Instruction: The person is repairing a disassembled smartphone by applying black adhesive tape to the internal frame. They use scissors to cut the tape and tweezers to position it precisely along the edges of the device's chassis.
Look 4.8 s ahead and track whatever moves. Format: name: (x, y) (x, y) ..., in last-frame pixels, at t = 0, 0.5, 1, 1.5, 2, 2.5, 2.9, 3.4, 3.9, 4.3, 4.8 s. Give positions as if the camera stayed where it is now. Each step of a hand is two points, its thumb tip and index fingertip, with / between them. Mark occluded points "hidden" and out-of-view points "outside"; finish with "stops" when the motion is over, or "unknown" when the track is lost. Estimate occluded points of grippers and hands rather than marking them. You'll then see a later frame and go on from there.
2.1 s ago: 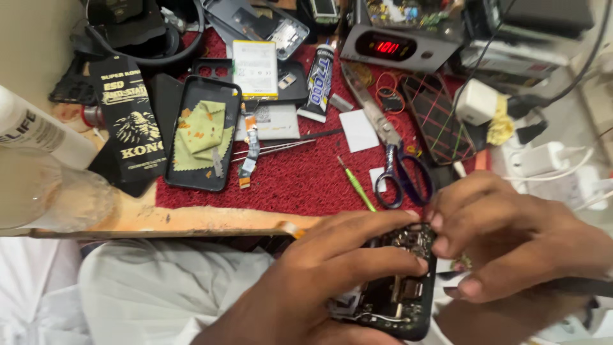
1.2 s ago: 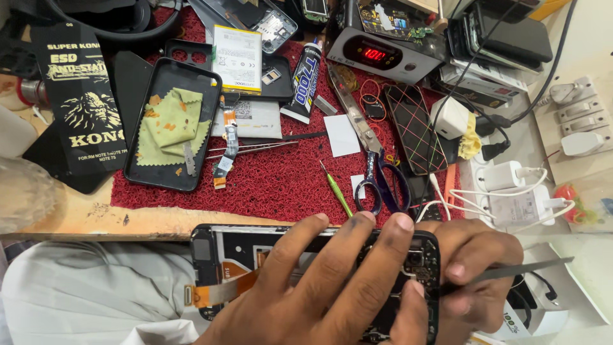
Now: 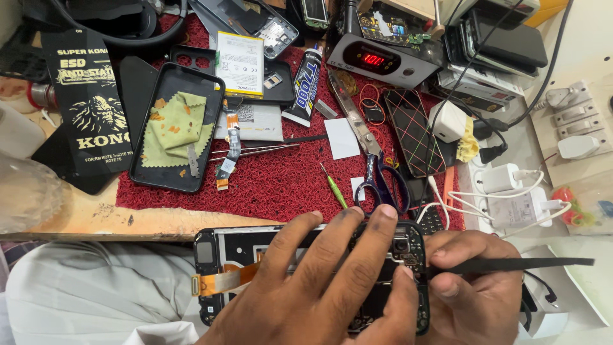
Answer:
disassembled black smartphone: (312, 280) (309, 273) (304, 262) (308, 264) (304, 267) (302, 268) (298, 271) (296, 268) (291, 268) (289, 264) (279, 261)
black adhesive tape strip: (511, 264) (504, 259) (502, 237) (498, 230) (481, 216) (479, 220) (482, 223) (476, 222) (464, 227) (484, 232) (471, 240)
left hand: (393, 290)/(403, 269) (383, 305)/(394, 272) (375, 293)/(386, 260) (378, 294)/(391, 262) (379, 303)/(389, 271) (380, 329)/(386, 273) (362, 320)/(378, 277) (363, 310)/(378, 273) (359, 310)/(377, 272) (358, 306)/(376, 267) (351, 299)/(366, 265)
right hand: (444, 278)/(441, 267) (442, 280)/(432, 258) (433, 255)/(420, 259) (433, 252)/(425, 255) (430, 258)/(421, 265) (426, 262)/(416, 268) (412, 271)/(407, 277) (416, 267)/(405, 269) (421, 262)/(404, 265) (415, 266)/(400, 267) (408, 262)/(389, 260)

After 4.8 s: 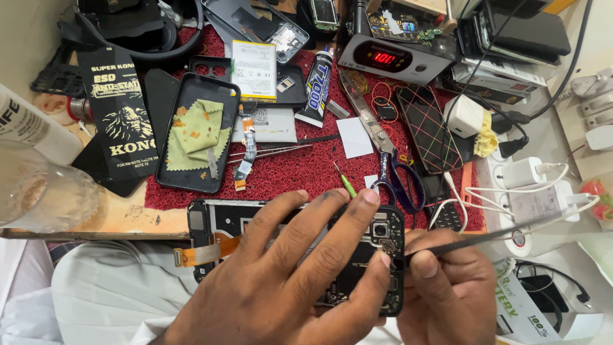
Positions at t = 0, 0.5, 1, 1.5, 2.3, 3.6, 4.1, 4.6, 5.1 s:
disassembled black smartphone: (296, 257) (293, 255) (289, 256) (297, 258) (297, 247) (329, 185) (328, 178) (325, 172) (324, 179)
black adhesive tape strip: (490, 236) (481, 222) (441, 234) (429, 231) (454, 210) (435, 137) (439, 129) (427, 117) (444, 118)
left hand: (367, 294)/(381, 261) (365, 296)/(378, 262) (357, 295)/(375, 263) (366, 294)/(380, 262) (368, 305)/(366, 249) (382, 233)/(373, 179) (372, 236)/(367, 169) (373, 230)/(364, 163) (378, 229)/(366, 168)
right hand: (426, 259)/(406, 258) (420, 254)/(404, 260) (421, 255)/(400, 261) (416, 257)/(401, 249) (408, 251)/(386, 239) (410, 184)/(396, 180) (411, 175)/(399, 180) (400, 168)/(390, 170) (407, 177)/(399, 185)

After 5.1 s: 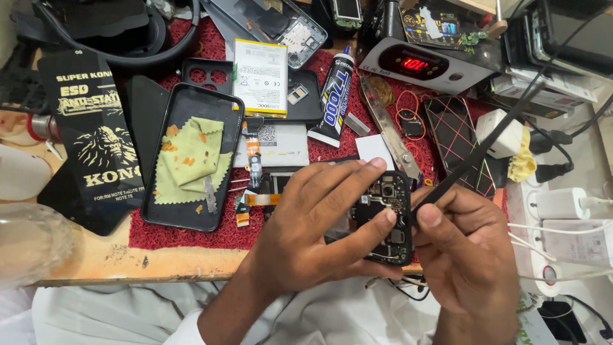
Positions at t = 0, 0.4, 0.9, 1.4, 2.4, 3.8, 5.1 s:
black adhesive tape strip: (484, 146) (505, 149) (515, 144) (498, 137) (513, 140) (449, 221) (437, 218)
left hand: (399, 276)/(393, 213) (401, 278)/(393, 216) (404, 276)/(392, 215) (406, 276)/(396, 221) (403, 288)/(398, 225) (408, 293)/(401, 231) (400, 292)/(394, 218)
right hand: (433, 210)/(421, 216) (437, 210)/(425, 202) (443, 209)/(431, 207) (444, 225)/(429, 214) (465, 227)/(481, 223) (431, 240)/(445, 217) (428, 243)/(436, 207)

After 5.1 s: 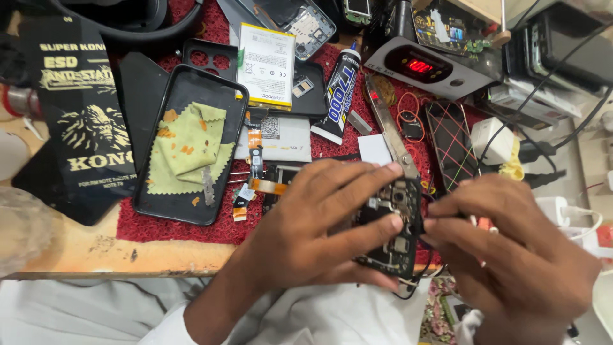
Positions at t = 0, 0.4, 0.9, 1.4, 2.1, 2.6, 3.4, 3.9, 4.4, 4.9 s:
disassembled black smartphone: (345, 220) hidden hidden hidden (332, 240) (317, 194) (351, 254) stops
black adhesive tape strip: (436, 222) (380, 169) (393, 163) (402, 194) (397, 195) (358, 192) (335, 234) (311, 229) (318, 242) (341, 308)
large scissors with purple handles: (404, 161) (404, 161) (404, 161) (404, 161) (404, 161) (404, 161) (404, 161) (389, 157) (397, 214) (369, 269)
left hand: (395, 293)/(395, 221) (342, 264)/(348, 167) (325, 254)/(348, 170) (348, 266)/(350, 187) (241, 112)/(299, 112) (302, 110)/(295, 105) (349, 185)/(346, 181) (333, 175)/(343, 163) (330, 187)/(331, 170) (357, 254)/(357, 237)
right hand: (425, 247)/(437, 212) (394, 181)/(402, 160) (396, 182)/(409, 160) (419, 205)/(434, 182) (391, 205)/(395, 187) (356, 200)/(352, 191) (349, 197)/(373, 149) (375, 214)/(406, 168) (385, 263)/(378, 231) outside/(363, 262)

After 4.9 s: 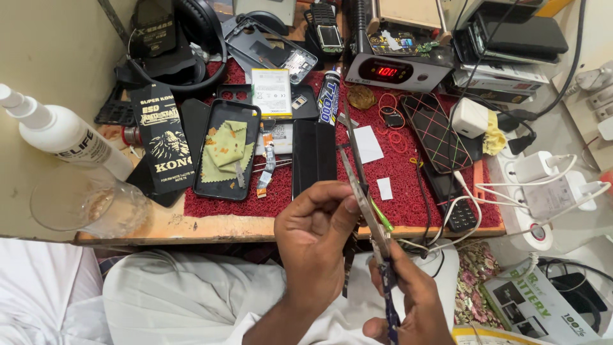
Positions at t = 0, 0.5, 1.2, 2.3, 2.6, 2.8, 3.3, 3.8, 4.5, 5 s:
black adhesive tape strip: (349, 249) (349, 247) (345, 250) (351, 251) (353, 251) (353, 253) (350, 252) (346, 248) (356, 194) (338, 177)
large scissors with purple handles: (376, 230) (376, 239) (375, 243) (381, 246) (382, 246) (380, 246) (380, 245) (401, 214) (389, 154) (393, 156)
left hand: (354, 204)/(353, 193) (350, 214)/(352, 205) (343, 206)/(342, 196) (354, 222)/(353, 204) (351, 222)/(347, 206) (352, 224)/(348, 207) (352, 220)/(348, 204) (346, 200)/(339, 180) (337, 163)/(332, 153) (314, 163)/(289, 160)
right hand: (364, 332)/(380, 239) (346, 335)/(381, 235) (351, 314)/(376, 243) (351, 331)/(385, 237) (353, 334)/(384, 239) (350, 334)/(382, 239) (352, 312)/(379, 244) (388, 279)/(411, 215) (378, 176)/(385, 152) (346, 167)/(340, 161)

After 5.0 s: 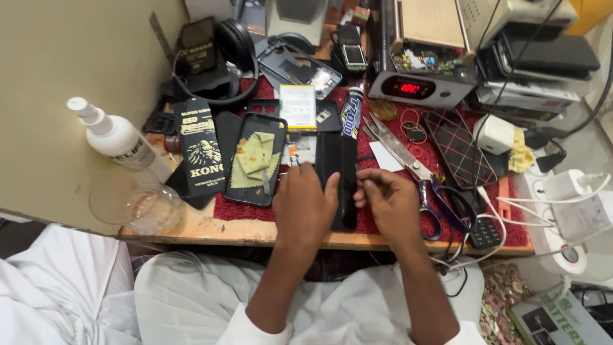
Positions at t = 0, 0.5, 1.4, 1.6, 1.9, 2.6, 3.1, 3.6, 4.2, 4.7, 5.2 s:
disassembled black smartphone: (336, 178) (366, 170) (371, 189) (352, 188) (332, 175) (320, 176) (315, 172) (311, 170) (288, 165) (321, 179) (339, 179)
black adhesive tape strip: (358, 190) (366, 207) (420, 178) (439, 250) (423, 283) (401, 256) (397, 256) (394, 258) (405, 281) (416, 293) (417, 220)
left hand: (334, 175)/(310, 171) (348, 177)/(341, 155) (304, 167)/(373, 136) (287, 160)/(361, 135) (265, 155)/(343, 136) (259, 165)/(333, 137) (247, 177)/(326, 137) (237, 179)/(321, 136) (222, 224)/(320, 142) (245, 182)/(316, 142) (275, 169)/(365, 152)
right hand: (366, 180)/(361, 174) (375, 177)/(376, 161) (404, 197)/(429, 151) (442, 192)/(451, 172) (413, 249)/(421, 229) (401, 260)/(411, 236) (401, 268)/(410, 244) (398, 270)/(404, 248) (402, 281)/(408, 247) (408, 257)/(404, 237) (422, 219)/(440, 217)

